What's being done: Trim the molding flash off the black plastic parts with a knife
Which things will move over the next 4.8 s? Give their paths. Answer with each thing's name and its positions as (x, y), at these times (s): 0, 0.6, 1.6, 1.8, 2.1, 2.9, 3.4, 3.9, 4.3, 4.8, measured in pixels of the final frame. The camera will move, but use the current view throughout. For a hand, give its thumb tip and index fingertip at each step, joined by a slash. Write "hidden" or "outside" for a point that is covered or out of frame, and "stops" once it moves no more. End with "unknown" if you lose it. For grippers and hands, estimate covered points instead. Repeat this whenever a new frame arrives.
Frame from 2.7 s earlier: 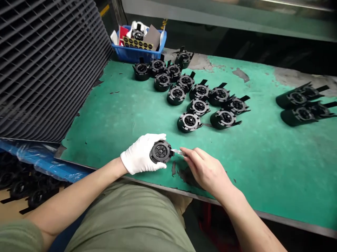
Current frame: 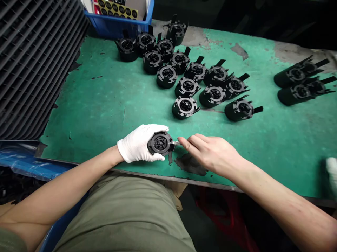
slim metal trimming knife: (177, 143) (176, 151) (173, 151) (174, 150) (174, 148) (177, 149) (172, 148) stops
left hand: (164, 162)/(167, 129) (168, 164)/(161, 129) (169, 162)/(163, 131) (170, 163)/(163, 132) (170, 161)/(164, 132) (155, 163)/(168, 127) (158, 163)/(169, 128) stops
right hand: (195, 145)/(182, 139) (183, 157)/(179, 145) (186, 158)/(178, 148) (184, 158)/(178, 149) (185, 156)/(179, 147) (182, 154)/(179, 145) (184, 154)/(178, 146) (188, 151)/(178, 144) (186, 149)/(177, 144) (184, 149)/(175, 144)

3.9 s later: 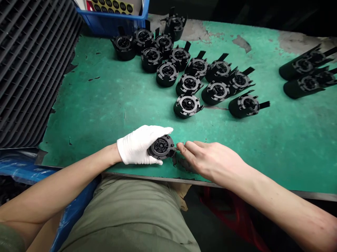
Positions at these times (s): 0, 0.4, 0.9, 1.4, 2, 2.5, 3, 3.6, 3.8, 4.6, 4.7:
black round plastic part: (162, 146) (162, 146) (162, 146) (152, 129) (156, 140) (160, 142) (160, 142) (160, 142) (160, 143) (159, 138) (158, 138)
slim metal trimming knife: (176, 148) (176, 148) (175, 150) (194, 143) (191, 150) (179, 148) (174, 143) (173, 142) (172, 142) (180, 151) (180, 149)
left hand: (162, 163)/(173, 130) (162, 163)/(173, 131) (163, 163)/(174, 132) (157, 156)/(151, 105) (158, 157)/(162, 123) (166, 164)/(159, 130) (168, 163)/(162, 134) (169, 164)/(164, 136) (169, 164)/(164, 135) (164, 159)/(152, 135) (163, 159)/(152, 136)
right hand: (193, 152)/(182, 145) (191, 150)/(180, 145) (189, 150)/(179, 145) (202, 149)/(194, 138) (194, 161)/(191, 143) (182, 159)/(180, 145) (179, 155)/(177, 146) (186, 154)/(178, 146) (189, 153)/(177, 146) (186, 159)/(182, 148) (184, 159)/(180, 147)

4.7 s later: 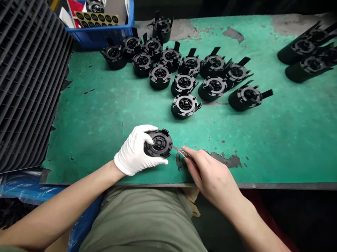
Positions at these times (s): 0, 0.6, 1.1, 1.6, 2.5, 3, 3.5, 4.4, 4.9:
black round plastic part: (158, 143) (161, 144) (162, 144) (162, 144) (163, 144) (167, 149) (168, 150) (167, 150) (169, 148)
slim metal trimming knife: (182, 153) (180, 139) (178, 139) (178, 140) (188, 141) (182, 157) (182, 157) (183, 154) (185, 148)
left hand: (166, 164)/(152, 142) (167, 163)/(167, 129) (167, 162)/(166, 130) (167, 162)/(167, 130) (170, 162)/(167, 132) (174, 171)/(173, 132) (174, 171)/(174, 134) (172, 169)/(174, 133) (168, 166)/(175, 133)
right hand: (188, 163)/(183, 150) (196, 142)/(185, 134) (201, 140)/(185, 135) (202, 141)/(185, 135) (199, 146)/(190, 140) (191, 164)/(186, 152) (195, 163)/(186, 155) (196, 159)/(188, 148) (196, 154)/(188, 146)

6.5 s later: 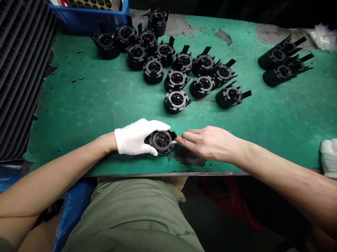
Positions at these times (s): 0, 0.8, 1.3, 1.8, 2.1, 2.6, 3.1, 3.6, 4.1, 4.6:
black round plastic part: (162, 141) (162, 142) (159, 142) (158, 142) (158, 142) (158, 143) (158, 142) (159, 142) (158, 134) (158, 143)
slim metal trimming knife: (174, 142) (176, 145) (181, 149) (173, 141) (172, 143) (170, 145) (173, 139) (171, 143) (184, 138) (174, 142)
left hand: (158, 156)/(170, 129) (158, 156)/(170, 129) (158, 165)/(152, 139) (159, 165)/(165, 126) (161, 163)/(164, 127) (161, 163)/(164, 128) (161, 164)/(164, 127) (161, 163)/(164, 127) (162, 151)/(159, 117) (162, 165)/(157, 133)
right hand: (187, 141)/(179, 136) (191, 145)/(180, 140) (189, 155)/(181, 142) (187, 147)/(177, 139) (190, 151)/(176, 142) (185, 151)/(175, 144) (182, 144)/(177, 136) (181, 149)/(177, 145) (189, 148)/(183, 134) (182, 149)/(176, 139)

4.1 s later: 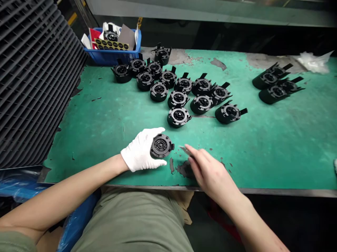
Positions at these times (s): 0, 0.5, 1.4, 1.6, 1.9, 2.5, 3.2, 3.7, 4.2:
black round plastic part: (162, 146) (162, 154) (162, 154) (162, 155) (162, 153) stops
slim metal trimming knife: (186, 150) (177, 155) (174, 152) (175, 152) (178, 154) (175, 153) (176, 157) (180, 159) (175, 159)
left hand: (165, 163)/(162, 130) (165, 178)/(161, 146) (166, 174)/(166, 144) (166, 173)/(166, 145) (167, 176)/(167, 143) (168, 175)/(167, 145) (168, 171)/(167, 144) (167, 178)/(169, 138) (168, 175)/(172, 139)
right hand: (190, 160)/(184, 147) (184, 162)/(179, 151) (183, 150)/(183, 153) (183, 151)/(181, 151) (184, 157)/(180, 149) (188, 154)/(180, 150) (185, 156)/(180, 153) (184, 163)/(181, 155) (184, 163)/(180, 158)

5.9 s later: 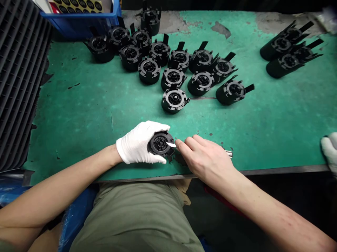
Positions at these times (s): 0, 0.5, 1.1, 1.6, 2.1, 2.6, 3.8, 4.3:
slim metal trimming knife: (173, 146) (173, 142) (182, 150) (188, 146) (187, 139) (197, 130) (176, 142) (176, 142)
right hand: (187, 149)/(180, 146) (185, 147)/(180, 144) (186, 154)/(172, 146) (194, 149)/(178, 138) (190, 146)/(183, 134) (192, 135)/(185, 128) (193, 141)/(179, 139) (190, 138)/(178, 136)

